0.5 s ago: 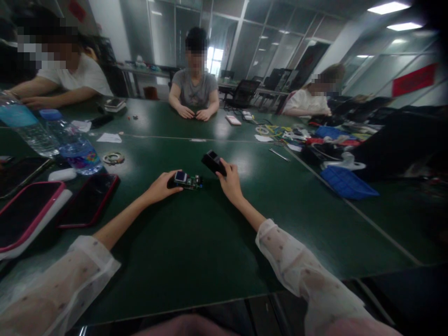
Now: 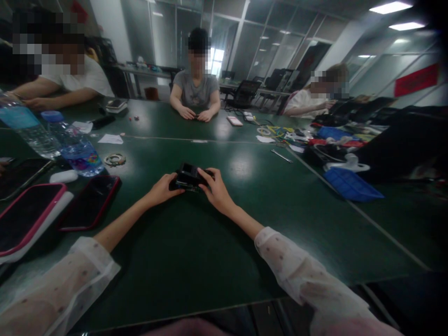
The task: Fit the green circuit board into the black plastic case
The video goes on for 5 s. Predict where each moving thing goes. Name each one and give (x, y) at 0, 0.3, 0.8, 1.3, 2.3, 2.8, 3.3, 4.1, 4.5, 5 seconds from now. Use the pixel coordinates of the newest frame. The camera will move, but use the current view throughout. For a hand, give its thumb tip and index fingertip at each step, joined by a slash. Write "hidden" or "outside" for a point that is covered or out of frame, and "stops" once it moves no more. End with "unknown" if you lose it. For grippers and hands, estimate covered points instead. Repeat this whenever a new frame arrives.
green circuit board with small screen: (186, 186) hidden hidden hidden hidden hidden hidden (188, 174) stops
black plastic case: (194, 175) (187, 180) (187, 182) (190, 181) (191, 172) (189, 174) (189, 175) (209, 156) (219, 164) (217, 167)
left hand: (183, 190)/(183, 175) (184, 193)/(178, 168) (186, 193)/(183, 170) (186, 191)/(187, 171) (185, 170)/(190, 168) (171, 164)/(189, 168) (175, 166)/(188, 168) (176, 169)/(187, 169) stops
right hand: (203, 185)/(199, 168) (198, 190)/(193, 174) (198, 193)/(193, 178) (199, 192)/(196, 178) (193, 184)/(198, 171) (194, 184)/(195, 172) (195, 185)/(195, 173) (214, 169)/(217, 153) (222, 172)/(224, 159) (219, 175)/(221, 162)

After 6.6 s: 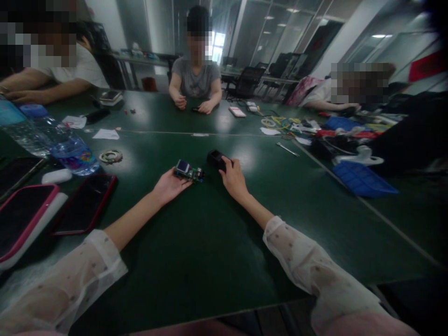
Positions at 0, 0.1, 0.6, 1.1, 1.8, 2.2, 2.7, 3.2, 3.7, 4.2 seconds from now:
black plastic case: (218, 161) (218, 160) (218, 164) (220, 159) (193, 169) (191, 172) stops
right hand: (222, 170)/(223, 157) (222, 171)/(223, 157) (221, 171)/(222, 159) (224, 169)/(227, 154) (201, 179)/(199, 160) (196, 184)/(193, 166) stops

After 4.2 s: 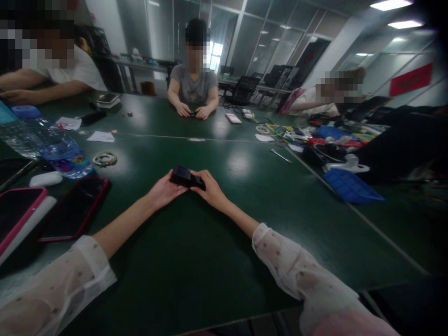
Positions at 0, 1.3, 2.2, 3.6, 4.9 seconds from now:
black plastic case: (188, 178) (192, 173) (214, 166) (212, 166) (215, 164)
right hand: (193, 188)/(191, 172) (198, 183)/(198, 168) (218, 174)/(219, 162) (208, 174)/(209, 160) (218, 172)/(221, 159)

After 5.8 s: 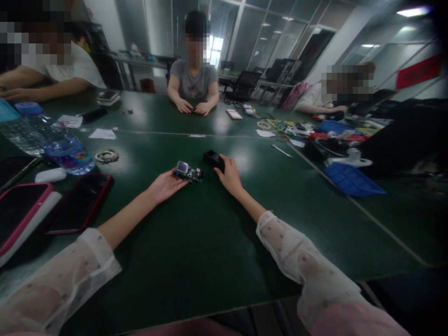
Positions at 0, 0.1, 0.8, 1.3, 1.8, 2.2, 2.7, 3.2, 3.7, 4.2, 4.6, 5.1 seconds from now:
black plastic case: (214, 161) (214, 162) (195, 165) (191, 170) stops
left hand: (176, 169)/(184, 166) (176, 169)/(184, 166) (177, 169)/(185, 165) (170, 161)/(185, 166) (179, 168)/(185, 164) (180, 170)/(186, 165) (182, 169)/(188, 167) (182, 169)/(188, 166) (177, 165)/(186, 167) stops
right hand: (217, 169)/(219, 155) (217, 169)/(219, 155) (201, 176)/(202, 158) (196, 182)/(196, 163) (196, 180)/(197, 164) stops

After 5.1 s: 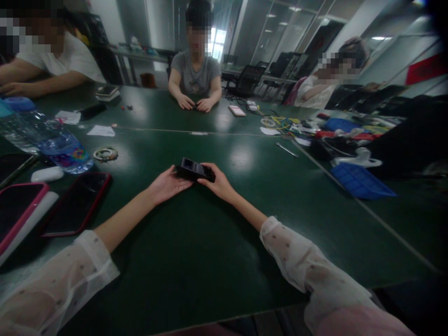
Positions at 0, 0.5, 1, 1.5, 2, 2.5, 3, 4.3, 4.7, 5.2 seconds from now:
black plastic case: (195, 170) (196, 166) (214, 155) (221, 159) (220, 159) (220, 158) (221, 159) (213, 154) (197, 166) (195, 172)
right hand: (199, 180)/(200, 166) (201, 177)/(204, 162) (214, 163)/(220, 151) (221, 166)/(227, 156) (221, 166)/(227, 156) (221, 166)/(227, 156) (220, 166)/(229, 155) (215, 163)/(221, 151) (201, 175)/(204, 159) (199, 181)/(200, 165)

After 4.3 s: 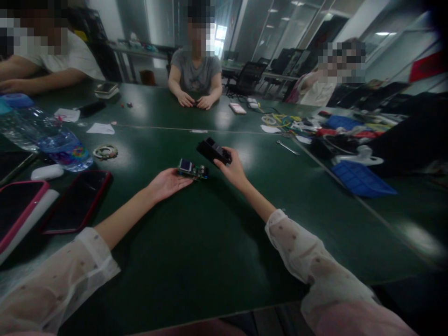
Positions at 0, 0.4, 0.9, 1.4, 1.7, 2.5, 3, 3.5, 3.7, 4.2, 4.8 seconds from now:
black plastic case: (214, 152) (197, 164) (195, 170) (195, 171) (194, 171) (195, 171) (195, 170) (197, 168) (197, 167) (198, 165) (201, 162)
left hand: (178, 168)/(188, 167) (179, 170)/(188, 168) (173, 159)/(189, 166) (183, 165)/(191, 165) (183, 165)/(191, 165) (179, 164)/(190, 165) (178, 163)/(190, 166) (180, 169)/(189, 167) stops
right hand: (215, 161)/(221, 149) (201, 173)/(204, 157) (199, 179)/(200, 163) (198, 181)/(199, 165) (198, 181)/(199, 166) (197, 181)/(199, 165) (198, 180)/(201, 164) (199, 178)/(203, 163) (200, 178)/(203, 162) (201, 175)/(205, 160) (205, 171)/(207, 156)

